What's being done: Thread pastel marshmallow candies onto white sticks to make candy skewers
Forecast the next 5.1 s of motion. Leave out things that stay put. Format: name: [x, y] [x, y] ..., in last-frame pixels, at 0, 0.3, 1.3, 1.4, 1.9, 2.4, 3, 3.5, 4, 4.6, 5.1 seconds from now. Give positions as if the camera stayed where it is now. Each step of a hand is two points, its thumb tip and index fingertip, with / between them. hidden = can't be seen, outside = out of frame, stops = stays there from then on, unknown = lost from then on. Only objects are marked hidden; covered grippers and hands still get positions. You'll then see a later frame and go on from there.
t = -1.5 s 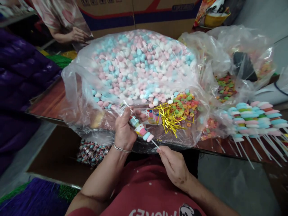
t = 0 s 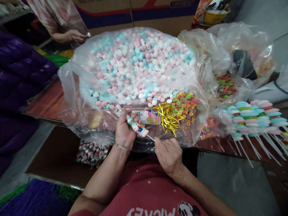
pastel marshmallow skewer: [137, 127] [138, 126] [136, 124] [136, 124] [136, 121] [136, 125] [134, 125] [137, 118] [135, 124] [136, 120] [138, 124]
clear printed candy wrapper: [135, 125] [133, 119] [134, 123] [135, 123] [134, 119] [136, 124] [133, 124] [136, 118] [135, 124] [135, 120] [137, 124]
left hand: [124, 104]/[130, 112] [132, 105]/[137, 112] [130, 106]/[135, 113] [128, 107]/[135, 113] [138, 111]/[142, 116] [128, 104]/[130, 109] [125, 103]/[128, 111] [143, 111]/[143, 117] [126, 104]/[127, 111] [142, 107]/[142, 117] [135, 107]/[136, 115]
right hand: [157, 143]/[154, 138] [155, 143]/[151, 149] [154, 142]/[150, 146] [153, 143]/[150, 149] [152, 140]/[149, 146] [155, 141]/[152, 148] [152, 143]/[149, 148] [153, 134]/[149, 137] [155, 139]/[151, 139] [152, 133]/[149, 140] [152, 130]/[150, 125]

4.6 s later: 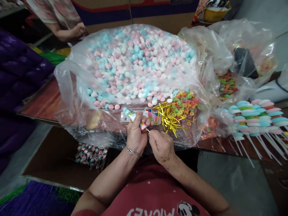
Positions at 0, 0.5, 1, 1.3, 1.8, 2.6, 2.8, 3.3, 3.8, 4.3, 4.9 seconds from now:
pastel marshmallow skewer: [136, 121] [138, 124] [136, 124] [138, 124] [140, 120] [150, 137] [146, 133] [149, 138] [143, 164] [148, 151] [143, 159]
clear printed candy wrapper: [135, 120] [137, 124] [137, 124] [139, 124] [141, 120] [150, 135] [146, 132] [149, 136] [143, 163] [149, 151] [143, 160]
left hand: [142, 107]/[142, 118] [135, 108]/[137, 115] [130, 108]/[132, 114] [134, 107]/[136, 113] [126, 106]/[131, 111] [155, 126]/[157, 129] [148, 120]/[150, 124] [151, 126]/[149, 125] [156, 154]/[160, 154] [159, 145]/[159, 150] [162, 151]/[156, 156]
right hand: [152, 134]/[150, 141] [152, 131]/[151, 125] [162, 129]/[160, 127] [154, 130]/[153, 133] [168, 129]/[165, 132] [161, 117]/[153, 108] [154, 129]/[147, 113] [152, 130]/[154, 131] [158, 154]/[152, 153] [162, 141]/[158, 144] [162, 151]/[157, 146]

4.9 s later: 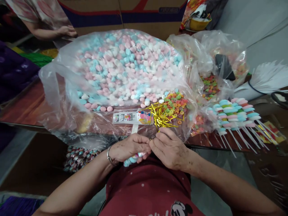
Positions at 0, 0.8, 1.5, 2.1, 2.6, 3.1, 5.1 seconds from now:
pastel marshmallow skewer: [136, 158] [136, 148] [147, 141] [147, 141] [141, 149] [141, 149] hidden
clear printed candy wrapper: [136, 158] [137, 147] [147, 141] [147, 140] [142, 149] [141, 149] hidden
gold twist tie: hidden hidden [161, 121] [151, 122] [155, 124] hidden hidden
left hand: [154, 148]/[149, 154] [146, 136]/[143, 140] [156, 129]/[151, 130] [156, 126]/[150, 127] [160, 142]/[156, 139] [154, 142]/[154, 142] [69, 133]/[69, 130]
right hand: [154, 148]/[150, 144] [170, 117]/[170, 120] [166, 116]/[164, 120] [159, 126]/[155, 129] [155, 142]/[153, 139] [156, 141]/[155, 140] [143, 112]/[143, 114]

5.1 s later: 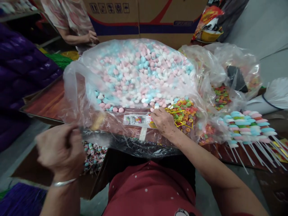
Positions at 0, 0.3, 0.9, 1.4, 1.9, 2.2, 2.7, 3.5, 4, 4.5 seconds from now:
clear printed candy wrapper: hidden hidden [149, 122] [157, 133] [163, 138] [161, 138] [153, 136] [151, 136] [151, 137] [150, 139]
pastel marshmallow skewer: hidden hidden hidden hidden hidden hidden [198, 134] [178, 133] [178, 135] [178, 135]
left hand: [87, 130]/[88, 127] [141, 115]/[143, 112] [147, 120]/[145, 122] [158, 136]/[154, 139] [162, 141]/[160, 139] [160, 140]/[158, 140] [153, 137]/[150, 140] [149, 138]/[146, 142] [148, 138]/[146, 142] [147, 140]/[146, 144]
right hand: [152, 116]/[151, 118] [150, 116]/[150, 118] [155, 115]/[154, 106] [167, 130]/[161, 133] [229, 134]/[221, 128] [252, 145]/[250, 148] [231, 142]/[228, 138] [207, 136]/[201, 131] stops

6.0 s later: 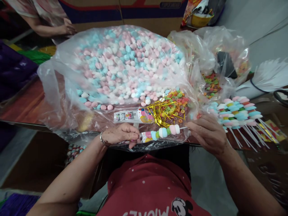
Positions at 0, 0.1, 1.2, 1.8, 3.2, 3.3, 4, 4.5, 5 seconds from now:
clear printed candy wrapper: [142, 137] [142, 135] [141, 143] [139, 138] [140, 142] [140, 141] [141, 140] [139, 133] [141, 124]
pastel marshmallow skewer: [165, 132] [164, 131] [163, 139] [161, 134] [159, 137] [158, 137] [155, 141] [151, 138] [151, 137]
left hand: [139, 136]/[138, 143] [139, 134]/[137, 141] [138, 143]/[134, 145] [137, 138]/[137, 142] [145, 149]/[146, 144] [145, 145]/[147, 143] [147, 146]/[150, 141] [139, 136]/[151, 137] [153, 127]/[156, 118]
right hand: [190, 127]/[183, 126] [190, 129]/[185, 128] [188, 132]/[181, 131] [186, 133]/[178, 132] [183, 134]/[177, 134] [183, 135]/[178, 135] [176, 143]/[174, 148] [167, 148]/[165, 154] [164, 148]/[163, 156]

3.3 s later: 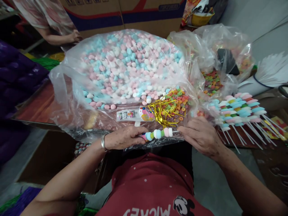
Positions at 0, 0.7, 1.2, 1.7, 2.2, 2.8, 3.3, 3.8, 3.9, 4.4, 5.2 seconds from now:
clear printed candy wrapper: [141, 137] [142, 137] [140, 130] [141, 121] [131, 123] [124, 116] [128, 118] [133, 120] [134, 119] stops
pastel marshmallow skewer: [158, 134] [156, 138] [152, 135] [151, 133] [149, 134] [143, 135] [152, 132] [157, 134] [153, 139] [155, 131] [156, 129]
left hand: [146, 141]/[148, 140] [148, 142]/[151, 138] [140, 133]/[151, 134] [153, 123]/[155, 115] [126, 124]/[126, 126] [127, 115]/[127, 114] [130, 114]/[128, 117] [135, 113]/[131, 123] [135, 114]/[131, 124] [136, 114]/[130, 124] [136, 114]/[135, 120]
right hand: [183, 131]/[178, 132] [176, 139]/[174, 145] [167, 145]/[166, 151] [165, 145]/[164, 153] [161, 144]/[161, 152] [157, 145]/[156, 151] [165, 143]/[164, 148] [172, 147]/[168, 151] [171, 148]/[167, 152] [171, 144]/[167, 145] [174, 144]/[169, 143]

